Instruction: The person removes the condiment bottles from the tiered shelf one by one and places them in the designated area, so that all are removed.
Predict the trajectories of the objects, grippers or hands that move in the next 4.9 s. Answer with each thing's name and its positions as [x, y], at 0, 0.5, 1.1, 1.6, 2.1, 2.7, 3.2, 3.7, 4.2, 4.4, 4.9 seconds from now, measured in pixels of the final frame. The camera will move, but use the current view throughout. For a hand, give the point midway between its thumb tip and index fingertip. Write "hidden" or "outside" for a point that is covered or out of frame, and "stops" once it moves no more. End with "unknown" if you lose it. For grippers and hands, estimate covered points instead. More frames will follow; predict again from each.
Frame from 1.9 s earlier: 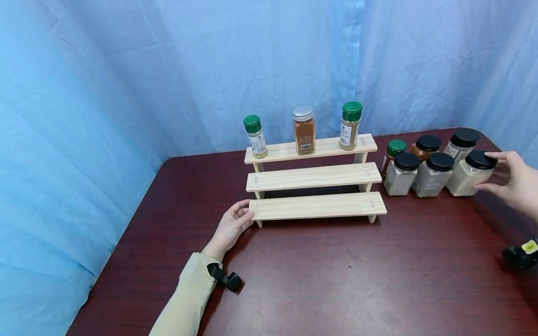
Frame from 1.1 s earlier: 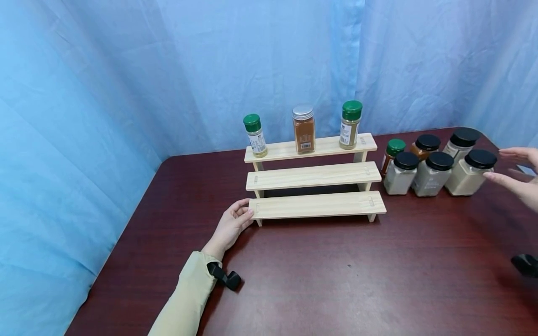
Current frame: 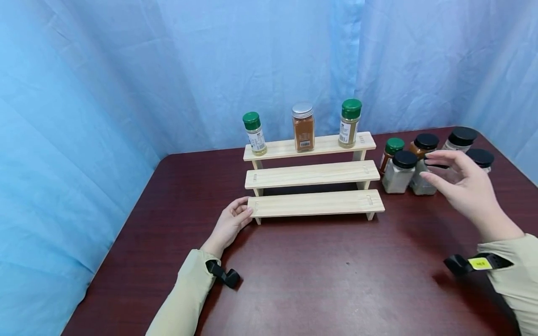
green-capped spice bottle with tan powder: [349, 123] [349, 123] [349, 123] [349, 123] [349, 124] [348, 124] [348, 129] [351, 150] [363, 162] [367, 167] [386, 180]
right hand: [426, 163] [393, 150] [369, 127] [359, 119] [353, 121] [351, 121] [352, 126] [355, 145] [369, 158] [374, 163] [396, 175]

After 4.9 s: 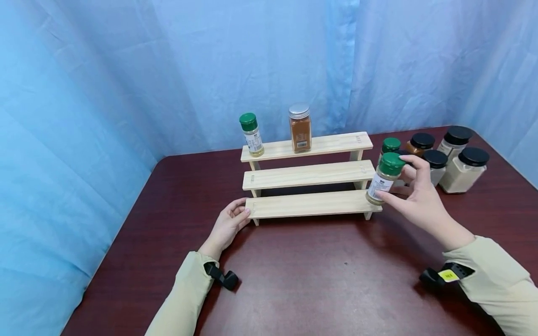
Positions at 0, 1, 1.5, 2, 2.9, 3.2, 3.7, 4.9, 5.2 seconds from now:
green-capped spice bottle with tan powder: [383, 179] [409, 195] stops
right hand: [392, 174] [415, 188] [413, 185] [410, 186] [415, 188] [414, 187] [425, 179] [374, 145] [356, 138]

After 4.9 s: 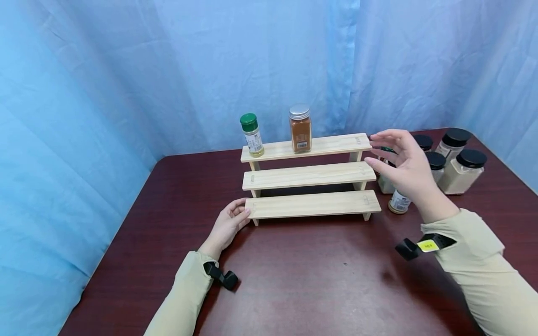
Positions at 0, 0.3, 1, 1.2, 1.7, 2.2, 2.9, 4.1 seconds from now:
silver-lidded jar of brown spice: [300, 130] [300, 130] [300, 130] [300, 130] [300, 130] [300, 129] [300, 131] [313, 158]
right hand: [374, 146] [355, 139] [318, 125] [309, 125] [302, 129] [302, 128] [302, 128] [319, 158]

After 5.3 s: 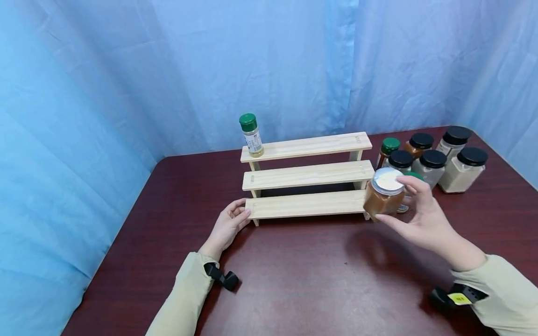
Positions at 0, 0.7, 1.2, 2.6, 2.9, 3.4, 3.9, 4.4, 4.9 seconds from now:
silver-lidded jar of brown spice: [384, 195] [438, 201] [447, 198] [443, 196] stops
right hand: [391, 195] [442, 200] [454, 196] [449, 190] [449, 189] [448, 187] [455, 184] [454, 169] [416, 168]

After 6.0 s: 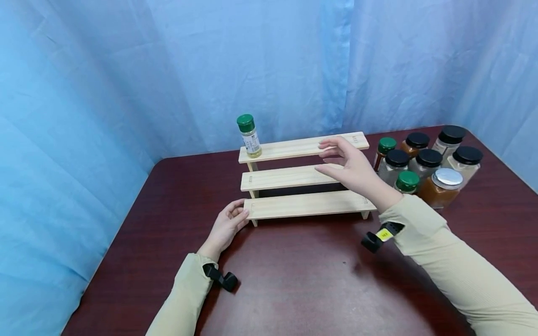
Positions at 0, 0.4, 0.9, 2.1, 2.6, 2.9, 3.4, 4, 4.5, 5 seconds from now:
green-capped spice bottle with pale yellow powder: [249, 136] [249, 136] [249, 136] [252, 137] [257, 142] [261, 146] [272, 164] [281, 180] [311, 183] [362, 185]
right hand: [321, 154] [284, 143] [259, 137] [257, 133] [263, 137] [269, 141] [281, 157] [291, 172] [319, 176] [372, 175]

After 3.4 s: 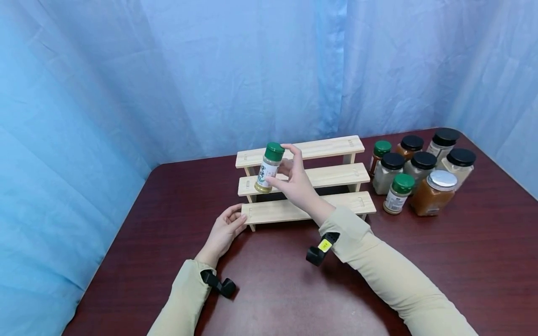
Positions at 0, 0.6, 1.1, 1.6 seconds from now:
green-capped spice bottle with pale yellow powder: [269, 168] [278, 184] [308, 186] [359, 187]
right hand: [278, 161] [288, 176] [316, 179] [368, 178]

